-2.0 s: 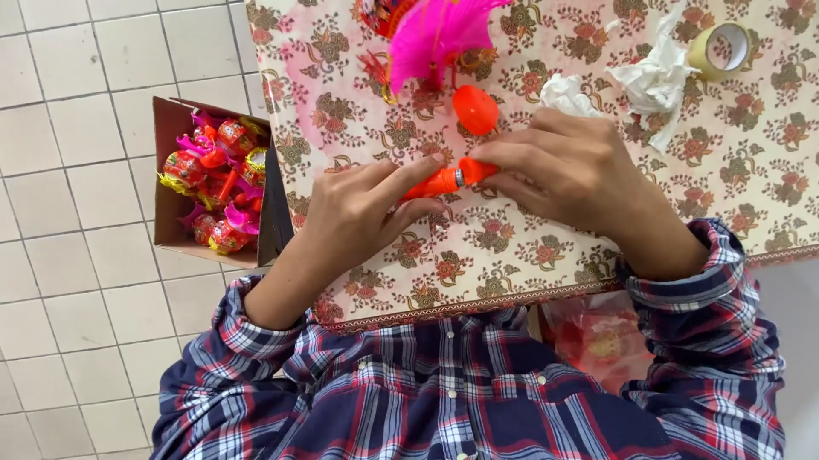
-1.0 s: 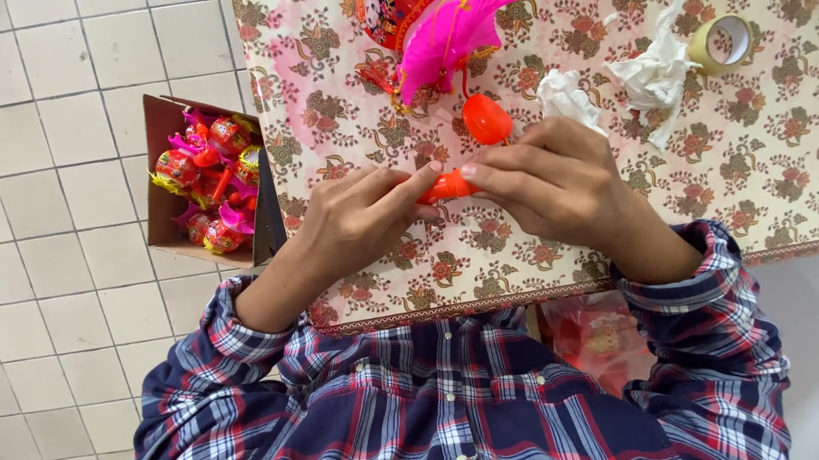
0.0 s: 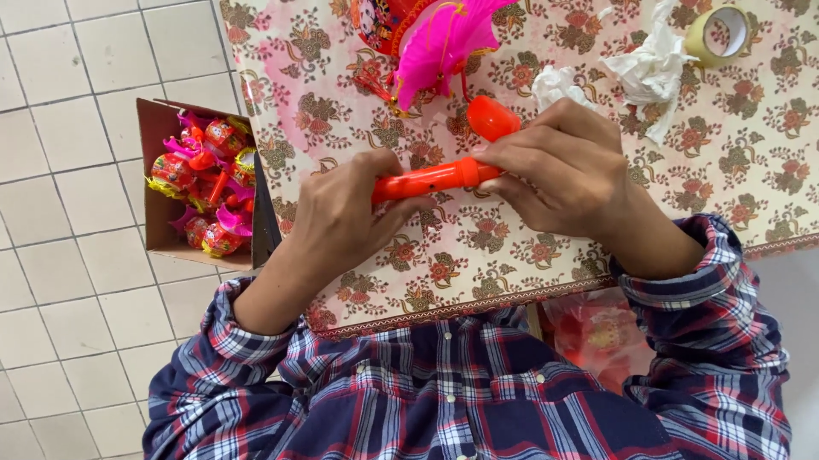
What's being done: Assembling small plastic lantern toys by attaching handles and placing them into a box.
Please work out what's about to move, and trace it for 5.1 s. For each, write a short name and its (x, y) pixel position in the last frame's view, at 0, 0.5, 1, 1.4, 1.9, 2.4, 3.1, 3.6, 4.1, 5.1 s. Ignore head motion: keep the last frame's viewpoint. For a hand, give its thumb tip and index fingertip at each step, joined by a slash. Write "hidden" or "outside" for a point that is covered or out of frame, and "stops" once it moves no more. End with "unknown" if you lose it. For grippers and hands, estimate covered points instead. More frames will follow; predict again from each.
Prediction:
red toy lantern with pink canopy: (420, 33) (420, 33) (420, 33) (420, 33) (420, 33) (420, 33) (420, 33) (420, 33) (372, 43) (413, 129)
orange plastic lantern handle: (422, 181) (423, 176) (420, 177) (423, 175) (425, 174) (424, 174) (429, 181) (419, 189) (359, 185) (289, 107)
left hand: (431, 207)/(393, 170) (415, 181)/(403, 161) (423, 188)/(403, 162) (418, 184)/(404, 158) (420, 182)/(410, 161) (424, 183)/(412, 158) (435, 203)/(428, 156) (419, 197)/(419, 157) (345, 210)/(367, 152) (280, 149)/(298, 84)
right hand: (473, 184)/(480, 155) (474, 183)/(478, 151) (471, 186)/(474, 151) (468, 185)/(475, 154) (466, 188)/(472, 154) (460, 184)/(467, 158) (458, 188)/(463, 161) (476, 210)/(482, 170) (434, 56)/outside (452, 88)/(468, 105)

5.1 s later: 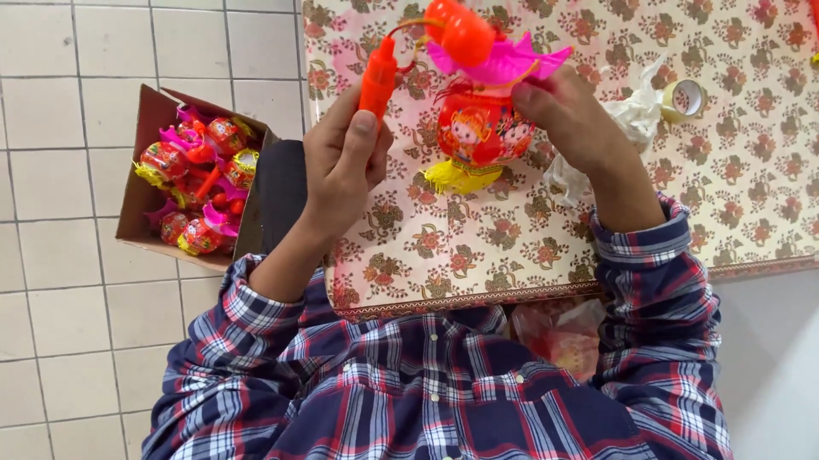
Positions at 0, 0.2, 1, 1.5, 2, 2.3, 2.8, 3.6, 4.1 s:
red toy lantern with pink canopy: (486, 112) (482, 116) (485, 121) (564, 58) (583, 63) (591, 60) stops
orange plastic lantern handle: (376, 84) (372, 92) (380, 93) (428, 130) (428, 148) (428, 150) (451, 164) (443, 156) (444, 161)
left hand: (365, 117)/(383, 69) (364, 115)/(395, 79) (375, 127)/(397, 80) (437, 144)/(428, 118) (459, 153)/(456, 149) (451, 159)/(460, 141) (463, 170)/(442, 155) (445, 155)/(454, 136) (462, 165)/(450, 146)
right hand: (514, 89)/(507, 113) (509, 97)/(511, 117) (509, 98)/(517, 124) (536, 83)/(587, 41) (629, 84)/outside (553, 102)/(541, 94) (454, 169)/(472, 150) (459, 158)/(467, 136) (467, 170)/(474, 140)

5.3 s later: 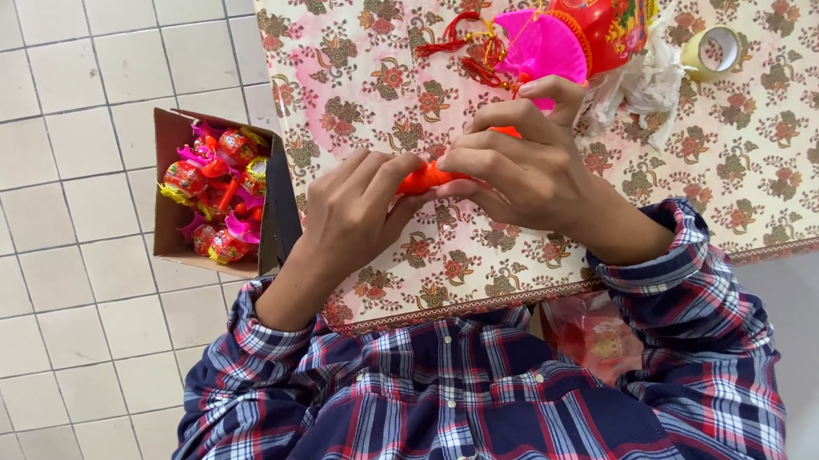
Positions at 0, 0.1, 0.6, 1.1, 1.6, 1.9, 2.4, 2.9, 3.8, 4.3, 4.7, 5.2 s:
orange plastic lantern handle: (416, 180) (420, 177) (412, 182) (415, 177) (434, 163) (519, 189) (561, 146) (584, 151) (677, 43) (508, 135) (434, 201) (446, 208)
blue and white battery: hidden hidden hidden hidden (443, 157) (527, 185) (788, 66) (687, 79) stops
blue and white battery: hidden hidden hidden hidden hidden hidden hidden hidden (802, 73) (722, 80) (702, 79) (702, 79)
left hand: (439, 188)/(416, 164) (434, 185)/(417, 161) (442, 209)/(422, 159) (415, 187)/(423, 158) (429, 171)/(450, 152) (517, 198)/(523, 174) (572, 166)/(570, 158) (591, 166)/(604, 134) (712, 76)/(683, 20) (513, 153)/(522, 116) (440, 212)/(454, 171) (444, 222)/(445, 198)
right hand: (433, 187)/(447, 164) (434, 187)/(445, 163) (437, 184)/(443, 164) (445, 177)/(437, 179) (461, 203)/(468, 190) (524, 210)/(540, 169) outside (676, 112)/(715, 81) (813, 91)/(799, 86) (698, 98)/(720, 84) (496, 216)/(484, 188) (469, 214)/(480, 194)

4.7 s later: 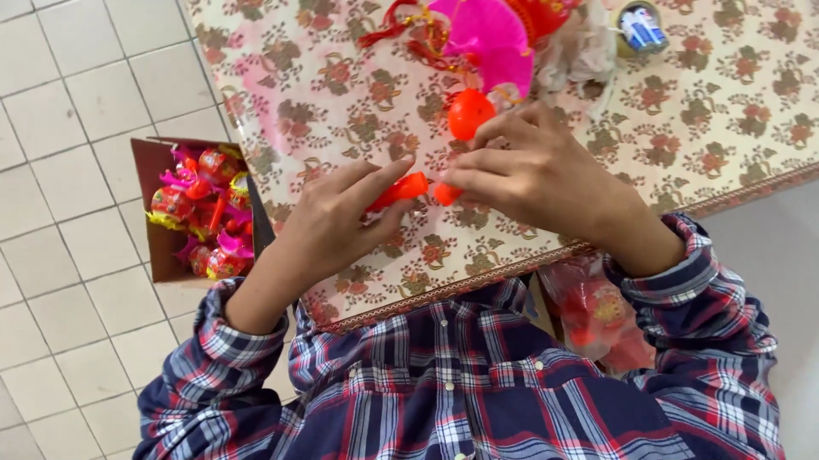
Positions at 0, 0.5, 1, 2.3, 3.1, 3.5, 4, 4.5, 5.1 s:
orange plastic lantern handle: (397, 192) (410, 196) (415, 200) (418, 211) (408, 207) (408, 202) (405, 194) stops
left hand: (405, 202)/(411, 159) (410, 211)/(406, 187) (411, 209)/(413, 188) (432, 233)/(416, 194) (425, 219)/(410, 191) (416, 210)/(393, 196) (404, 201)/(393, 182) (405, 196)/(395, 178) (412, 192)/(396, 176)
right hand: (463, 197)/(445, 172) (434, 200)/(440, 178) (433, 196)/(439, 184) (436, 214)/(439, 202) (432, 212)/(432, 195) (434, 211)/(432, 191) (437, 205)/(436, 187) (442, 204)/(446, 188) (440, 201)/(443, 192)

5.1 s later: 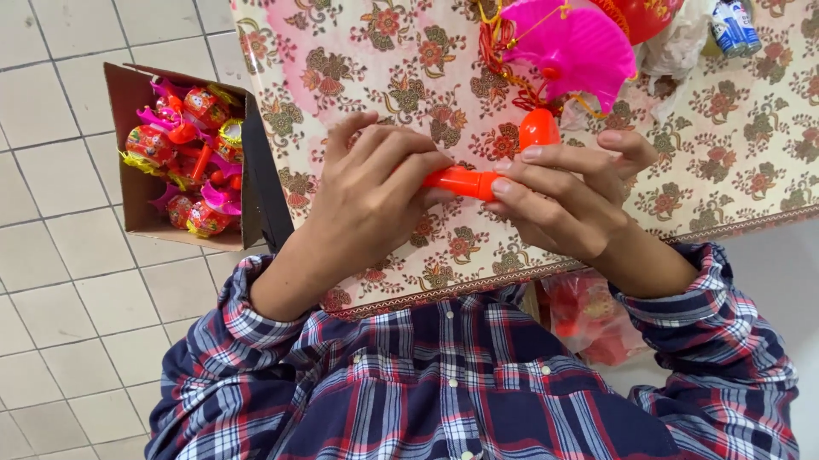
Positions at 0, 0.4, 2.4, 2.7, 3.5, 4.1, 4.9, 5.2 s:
red toy lantern with pink canopy: (591, 33) (591, 33) hidden outside outside outside outside outside
orange plastic lantern handle: (453, 180) (451, 180) hidden hidden outside outside outside outside
crumpled white tissue: (676, 45) (676, 45) (574, 68) outside outside outside outside outside
left hand: (460, 182)/(443, 162) (470, 205)/(460, 147) unknown
right hand: (489, 197)/(495, 187) (488, 196)/(495, 189) (583, 47)/(578, 45) outside outside outside (723, 16)/outside outside

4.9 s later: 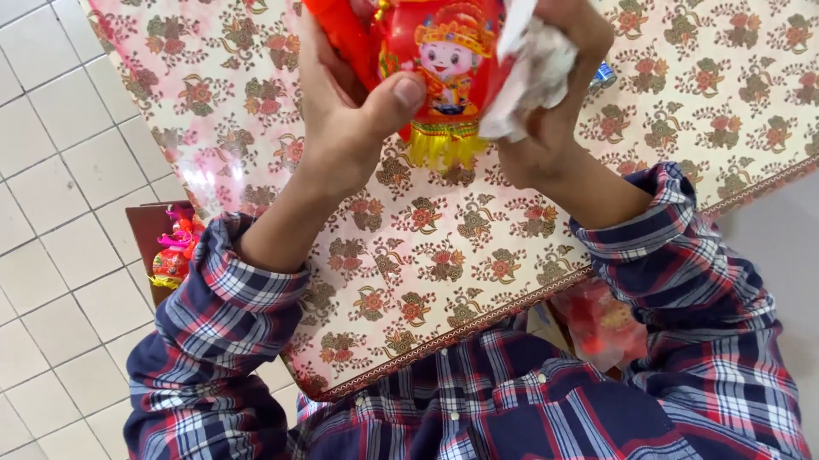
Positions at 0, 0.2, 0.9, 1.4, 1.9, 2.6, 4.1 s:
red toy lantern with pink canopy: (443, 57) (462, 74) (443, 47) (459, 29) (477, 54) (425, 38) (420, 5)
orange plastic lantern handle: (343, 32) (366, 49) (335, 33) (361, 50) (380, 70) (318, 24) (320, 23)
crumpled white tissue: (531, 74) (559, 70) (535, 75) (494, 86) (537, 106) (494, 112) (458, 75)
left hand: (412, 86)/(384, 4) (438, 105)/(402, 28) (402, 110)/(377, 12) (449, 72)/outside (467, 148)/(387, 16) (410, 73)/outside (396, 52)/outside
right hand: (504, 108)/(550, 21) (548, 70)/(559, 15) (525, 137)/(511, 64) (502, 94)/(508, 75) (542, 124)/(556, 52) (502, 127)/(543, 61) (447, 88)/(451, 67)

